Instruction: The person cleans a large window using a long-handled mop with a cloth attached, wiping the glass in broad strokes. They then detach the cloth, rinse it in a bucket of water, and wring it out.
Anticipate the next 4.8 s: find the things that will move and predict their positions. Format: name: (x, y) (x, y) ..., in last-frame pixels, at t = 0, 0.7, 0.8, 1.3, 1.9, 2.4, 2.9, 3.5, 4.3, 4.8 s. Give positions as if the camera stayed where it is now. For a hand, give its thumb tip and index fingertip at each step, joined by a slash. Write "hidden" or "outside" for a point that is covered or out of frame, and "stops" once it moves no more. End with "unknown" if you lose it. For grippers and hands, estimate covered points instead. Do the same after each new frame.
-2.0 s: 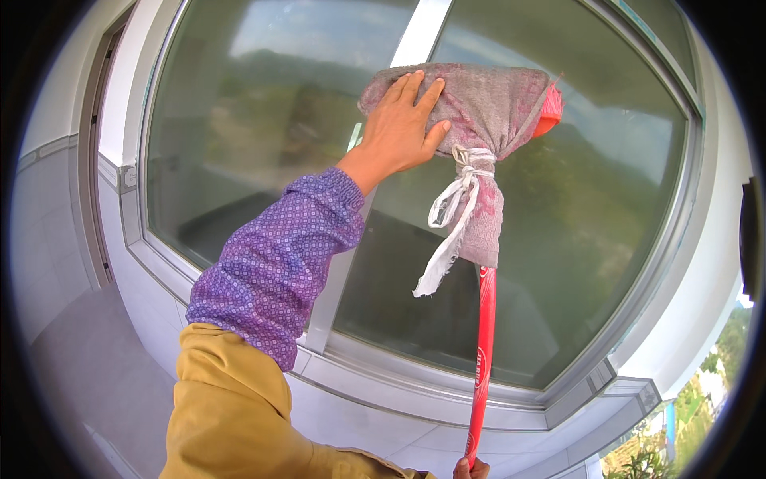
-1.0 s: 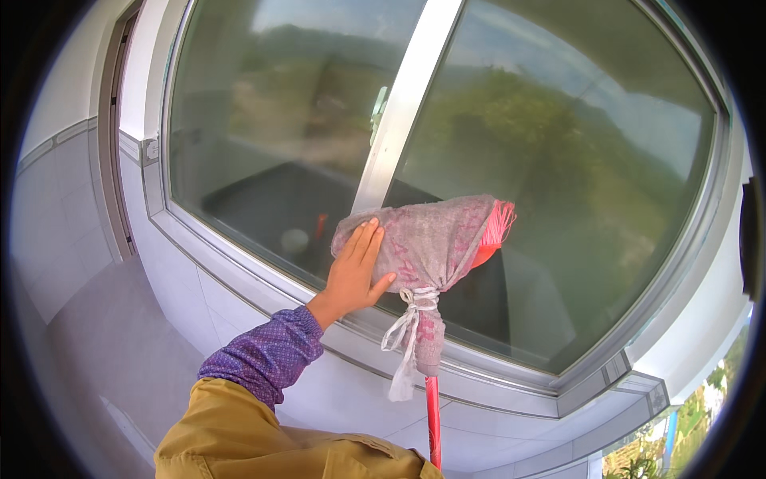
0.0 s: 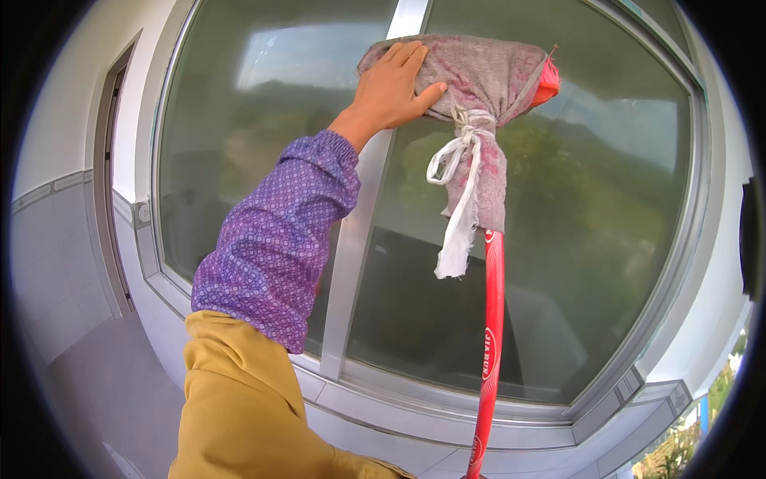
red-handled broom with cloth tied over its head: (494, 257) (520, 142) (521, 139) (560, 111) (674, 194) (674, 280) (661, 305) (678, 287) outside outside
left hand: (441, 87)/(421, 48) (523, 122)/(506, 76) (523, 127)/(504, 96) (573, 128)/(561, 109) (674, 205)/(657, 178) (664, 303)/(661, 274) (635, 381)/(637, 339) (674, 307)/(669, 273) outside outside
right hand: outside (509, 329)/(481, 362) (504, 322)/(477, 356) (554, 268)/(525, 313) (653, 311)/(625, 342) (627, 396)/(598, 420) (573, 460)/outside (639, 387)/(609, 415) outside outside

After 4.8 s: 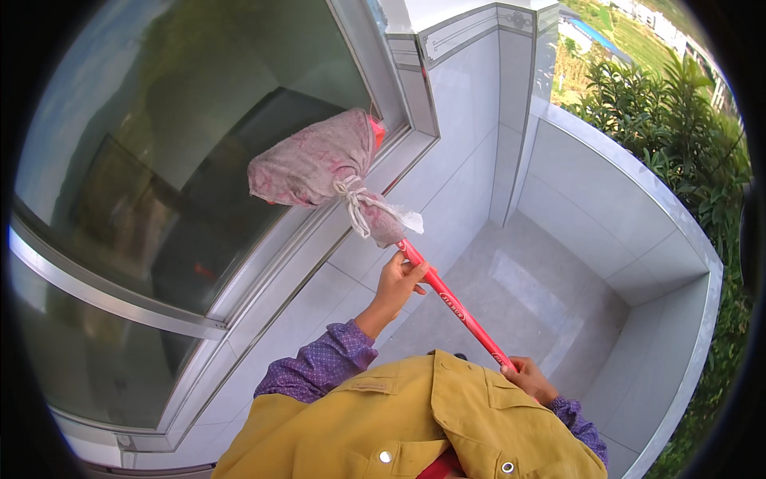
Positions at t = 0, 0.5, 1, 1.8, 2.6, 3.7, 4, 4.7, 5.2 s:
red-handled broom with cloth tied over its head: (426, 271) (399, 240) (219, 156) (381, 250) (363, 257) (413, 265) (445, 259) (441, 244) (372, 260)
left hand: (429, 263)/(426, 259) (413, 253)/(408, 239) (304, 270)/(308, 260) (230, 305)/(232, 298) (197, 266)/(163, 258) (241, 304)/(215, 297) (246, 303)/(220, 295) (241, 311)/(220, 296) (244, 314)/(222, 297)
right hand: (501, 366)/(504, 377) (424, 278)/(425, 297) (242, 186)/(261, 201) (404, 279)/(426, 278) (383, 287)/(399, 296) (430, 290)/(447, 300) (456, 294)/(467, 309) (458, 272)/(474, 286) (367, 272)/(387, 276)

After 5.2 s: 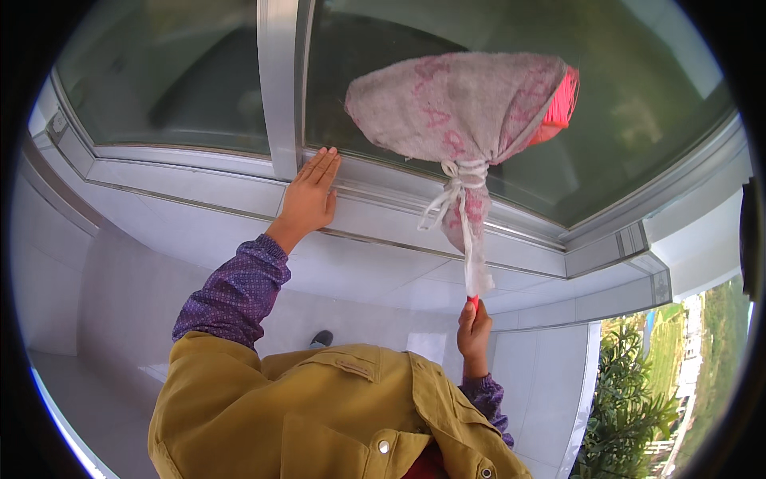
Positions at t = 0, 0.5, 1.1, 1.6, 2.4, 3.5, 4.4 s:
red-handled broom with cloth tied over its head: (474, 299) (491, 282) (494, 325) (492, 325) (489, 325) (487, 324) (466, 315)
left hand: (330, 190)/(339, 156) (345, 173)/(359, 139) (405, 123)/(440, 89) (415, 129)/(441, 91) (410, 139)/(428, 94) (372, 163)/(369, 116) (368, 207)/(356, 168)
right hand: (467, 304)/(462, 315) (484, 313)/(473, 328) (484, 353)/(464, 368) (482, 354)/(463, 369) (478, 354)/(460, 372) (474, 353)/(458, 368) (462, 342)/(466, 351)

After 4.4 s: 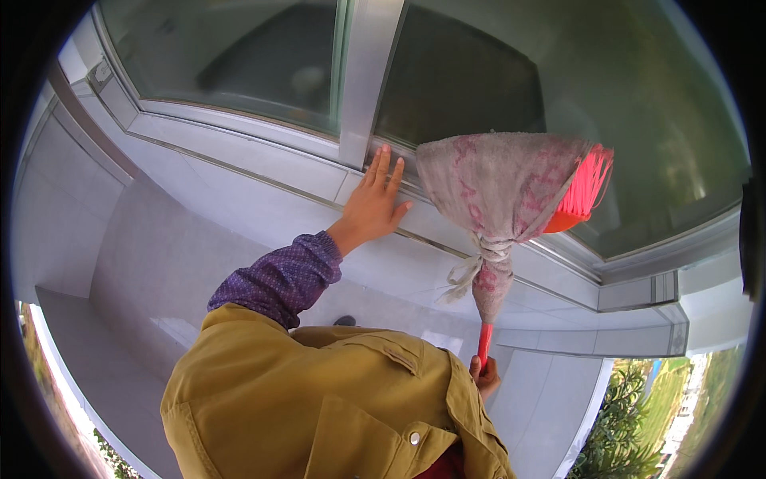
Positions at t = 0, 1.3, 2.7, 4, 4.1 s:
red-handled broom with cloth tied over its head: (486, 329) (494, 299) (486, 290) (495, 286) (497, 319)
right hand: (476, 356)/(478, 366) (485, 326)/(494, 339) (473, 308)/(471, 318) (487, 304)/(488, 316) (490, 336)/(486, 348)

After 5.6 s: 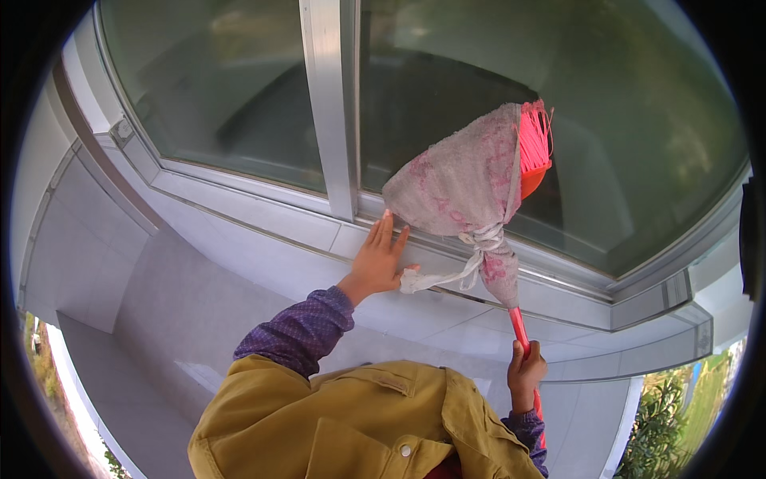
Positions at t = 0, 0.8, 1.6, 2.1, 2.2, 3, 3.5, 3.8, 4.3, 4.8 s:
red-handled broom with cloth tied over its head: (517, 319) (579, 320) (550, 365) (669, 259) (623, 293) (678, 281) (568, 329) (588, 321) hidden (653, 58)
left hand: (415, 266)/(405, 228) (418, 265)/(406, 226) (407, 262)/(403, 225) (396, 256)/(396, 223) (396, 255)/(396, 222) (404, 259)/(400, 226) (406, 263)/(402, 228) (406, 262)/(401, 228) (404, 264)/(399, 229) (421, 268)/(413, 232)
right hand: (515, 341)/(523, 351) (572, 343)/(562, 359) (541, 384)/(529, 396) (658, 293)/(638, 309) (615, 318)/(595, 333) (665, 307)/(639, 327) (557, 348)/(548, 358) (577, 341)/(560, 353) unknown

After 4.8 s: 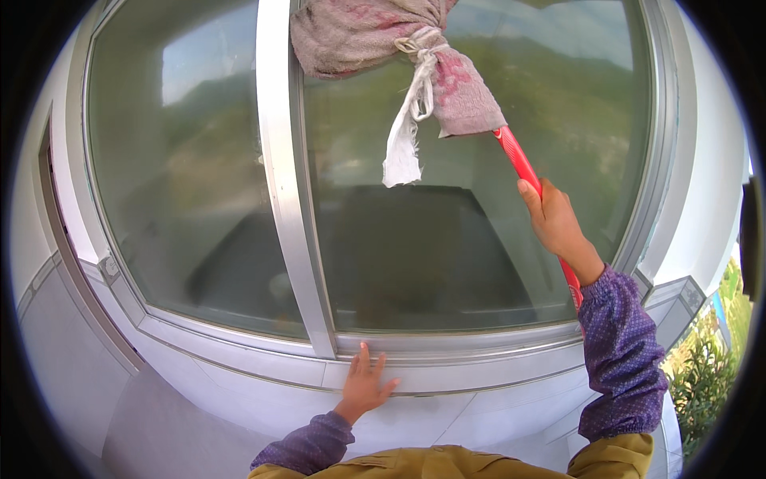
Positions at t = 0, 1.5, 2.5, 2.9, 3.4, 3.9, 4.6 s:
red-handled broom with cloth tied over its head: (516, 153) (585, 103) (355, 443) (211, 307) (146, 136) (161, 237) (59, 160)
left hand: (394, 381)/(380, 356) (409, 387)/(390, 359) outside/(328, 477) (229, 478)/(227, 464) (144, 395)/(148, 376) (210, 428)/(215, 431) (89, 299)/(100, 321)
right hand: (522, 180)/(537, 201) (583, 118)/(595, 156) (362, 467)/outside (211, 327)/(224, 355) (131, 64)/(139, 89) (128, 253)/(137, 275) (71, 111)/(78, 115)

